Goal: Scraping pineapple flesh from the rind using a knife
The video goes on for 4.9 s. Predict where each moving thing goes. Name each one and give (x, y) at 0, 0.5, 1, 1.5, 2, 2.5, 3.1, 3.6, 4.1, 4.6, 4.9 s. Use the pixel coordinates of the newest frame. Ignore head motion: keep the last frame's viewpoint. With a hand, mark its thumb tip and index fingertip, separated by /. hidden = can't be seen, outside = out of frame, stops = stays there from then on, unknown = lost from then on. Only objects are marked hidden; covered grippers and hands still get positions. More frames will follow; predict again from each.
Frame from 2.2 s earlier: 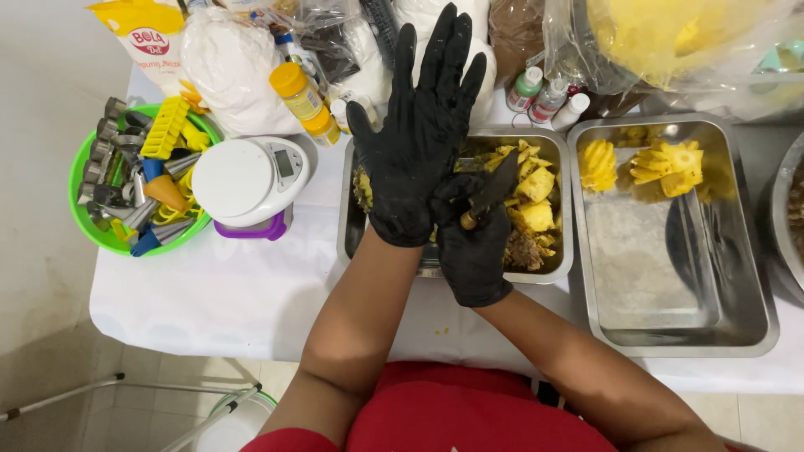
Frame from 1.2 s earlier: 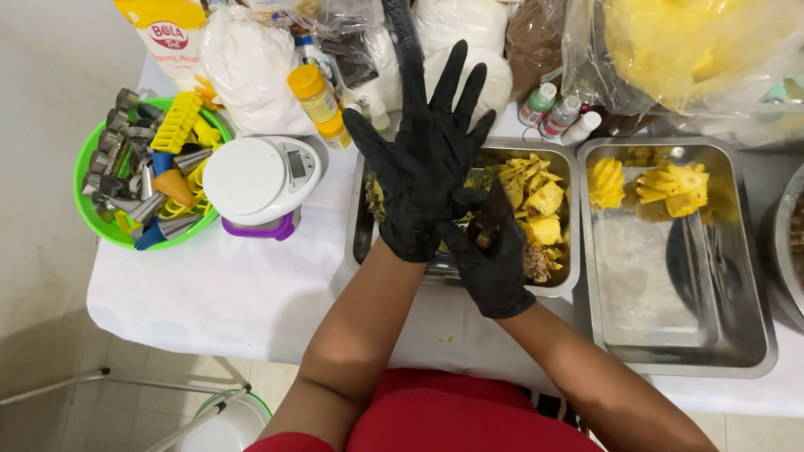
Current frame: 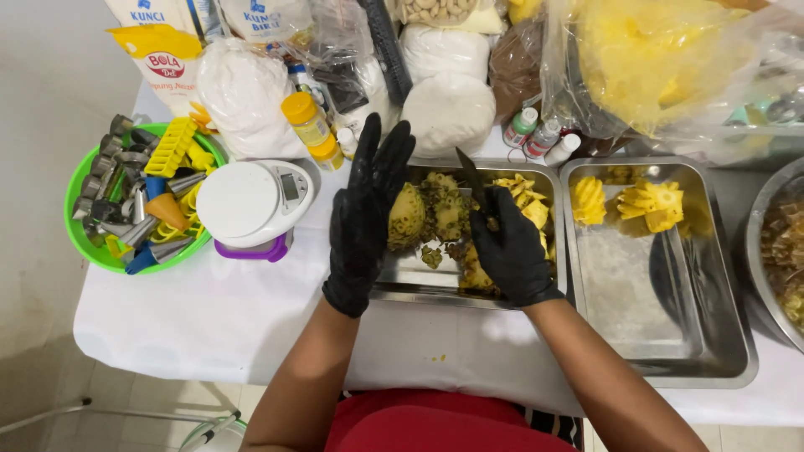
small knife with wooden handle: (477, 188) (481, 193) (464, 185) (451, 203) (449, 205) (465, 186) (427, 188) (420, 194) stops
left hand: (342, 175)/(364, 122) (346, 169)/(364, 128) (428, 220)/(391, 160) (419, 206)/(367, 143) (414, 220)/(367, 160) (402, 190)/(383, 166) (381, 167)/(377, 173) (378, 160)/(376, 160) (382, 168)/(360, 155) (400, 176)/(383, 157) (391, 164)/(374, 151)
right hand: (473, 216)/(493, 188) (478, 218)/(491, 193) (472, 219)/(474, 192) (452, 230)/(455, 198) (460, 238)/(457, 209) (469, 216)/(468, 186) (443, 220)/(439, 185) (446, 237)/(437, 203) (449, 240)/(441, 208) (452, 246)/(445, 214) (451, 252)/(446, 220)

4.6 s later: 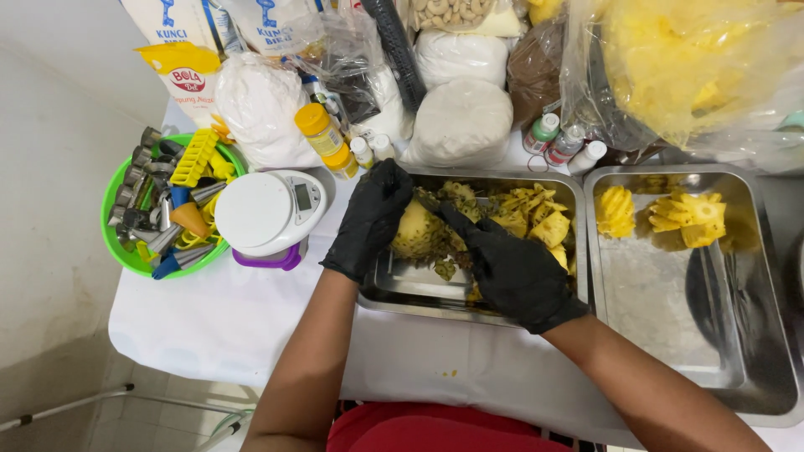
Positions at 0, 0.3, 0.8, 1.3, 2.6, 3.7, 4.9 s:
small knife with wooden handle: (433, 207) (435, 207) (439, 216) (440, 217) (429, 205) (451, 213) (458, 207)
left hand: (415, 183)/(399, 163) (405, 172)/(389, 158) (389, 171)/(388, 163) (397, 180)/(385, 163) (394, 175)/(373, 161) (396, 176)/(370, 158) (331, 183)/(361, 143)
right hand: (466, 257)/(460, 224) (466, 263)/(461, 230) (462, 268)/(458, 236) (461, 274)/(460, 243) (431, 261)/(435, 232) (457, 254)/(458, 236) (481, 252)/(460, 200)

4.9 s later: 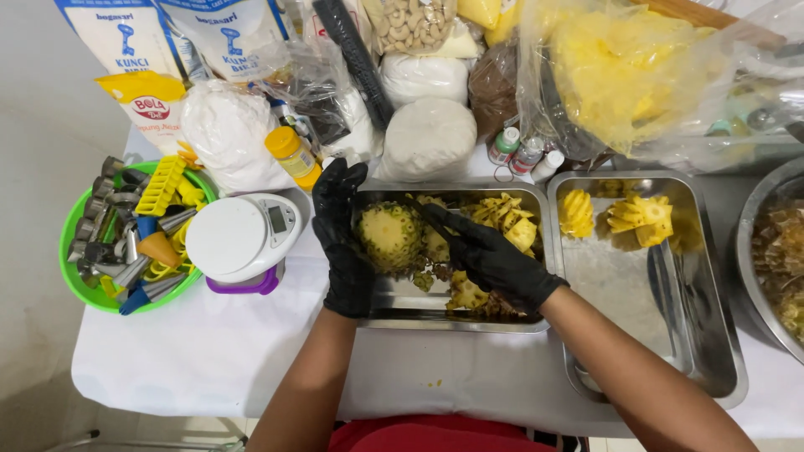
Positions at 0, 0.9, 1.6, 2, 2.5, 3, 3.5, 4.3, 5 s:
small knife with wooden handle: (430, 217) (435, 230) (466, 221) (441, 229) (418, 219) (419, 219) (415, 230) (412, 228) (409, 219)
left hand: (304, 203)/(332, 161) (375, 202)/(374, 183) (378, 200)/(368, 187) (376, 207)/(371, 189) (382, 193)/(373, 192) (395, 199)/(396, 186) (373, 204)/(353, 186) (378, 197)/(353, 178) (383, 200)/(354, 182)
right hand: (455, 259)/(431, 211) (445, 247)/(435, 222) (485, 253)/(479, 215) (450, 261)/(442, 222) (443, 266)/(440, 227) (442, 267)/(433, 230) (457, 287)/(424, 230) (433, 272)/(434, 245) (427, 275)/(436, 261)

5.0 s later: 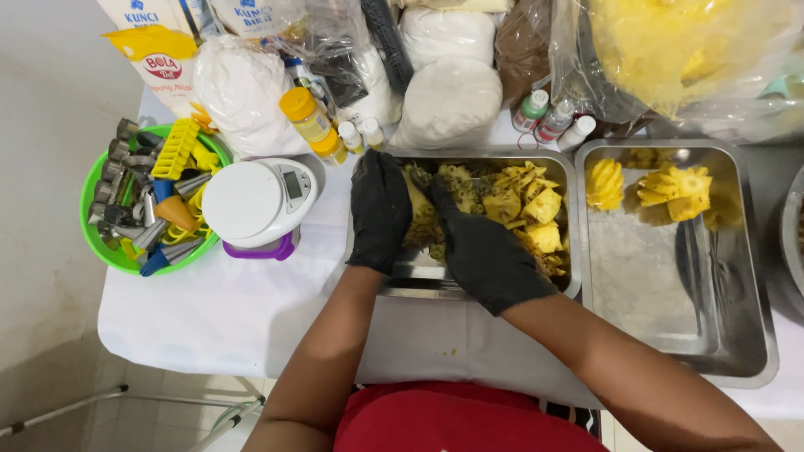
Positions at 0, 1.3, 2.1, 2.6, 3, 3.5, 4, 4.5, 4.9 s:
small knife with wooden handle: (427, 188) (440, 186) (446, 190) (444, 190) (446, 195) (476, 201) (508, 204) (561, 209) (476, 200)
left hand: (402, 166)/(372, 147) (400, 167)/(376, 146) (402, 176)/(383, 153) (405, 163)/(373, 146) (402, 169)/(379, 148) (390, 160)/(364, 140) (446, 174)/(436, 137) (482, 223)/(486, 163) (442, 221)/(408, 152)
right hand: (444, 245)/(454, 232) (450, 223)/(443, 203) (456, 228)/(446, 201) (454, 238)/(442, 216) (460, 229)/(444, 202) (483, 244)/(488, 209) (519, 242)/(539, 191) (569, 243)/(585, 183) (489, 244)/(491, 211)

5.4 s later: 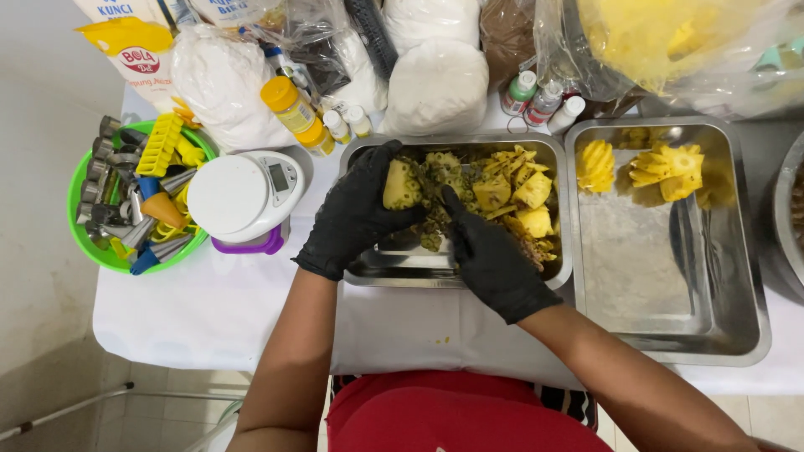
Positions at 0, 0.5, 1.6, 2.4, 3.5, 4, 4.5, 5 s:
small knife with wooden handle: (437, 197) (424, 187) (409, 168) (410, 163) (427, 178) (446, 185) (508, 189) (537, 185)
left hand: (427, 216)/(402, 139) (423, 217)/(397, 140) (385, 158)/(364, 138) (387, 153)/(367, 134) (385, 148)/(361, 133) (383, 149)/(362, 136) (478, 217)/(502, 163) (437, 194)/(374, 145)
right hand: (452, 242)/(453, 209) (441, 242)/(443, 210) (412, 209)/(424, 195) (421, 201)/(422, 175) (439, 202)/(430, 173) (457, 214)/(444, 175) (516, 210)/(528, 161) (550, 210)/(562, 152)

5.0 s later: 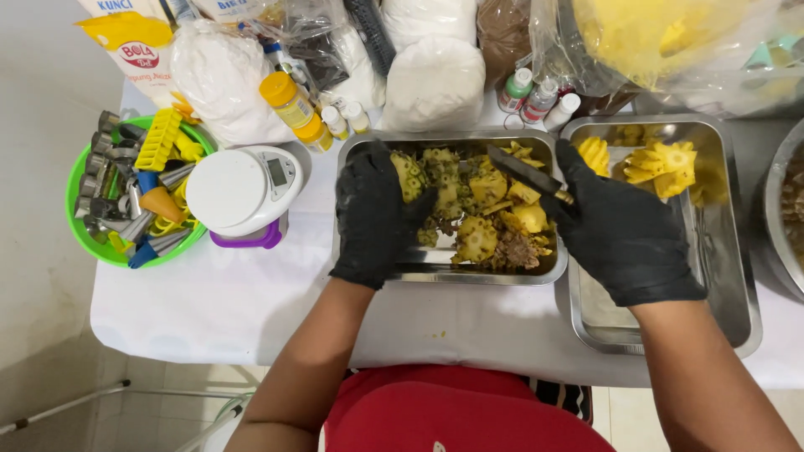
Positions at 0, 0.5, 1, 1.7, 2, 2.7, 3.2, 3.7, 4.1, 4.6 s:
small knife with wooden handle: (534, 177) (448, 189) (422, 190) (415, 173) (430, 191) (433, 177) (466, 180) (456, 178) (446, 179) (457, 173)
left hand: (435, 187)/(374, 137) (400, 156)/(395, 123) (397, 147)/(373, 128) (395, 153)/(367, 133) (395, 148)/(366, 133) (398, 142)/(367, 128) (404, 143)/(378, 122) (380, 153)/(374, 128) (429, 201)/(400, 145) (424, 198)/(435, 153)
right hand: (547, 202)/(559, 145) (465, 235)/(466, 201) (426, 246)/(428, 209) (415, 222)/(422, 187) (430, 232)/(433, 195) (436, 201)/(433, 173) (478, 222)/(482, 179) (469, 210)/(470, 167) (463, 210)/(467, 174) (467, 226)/(473, 186)

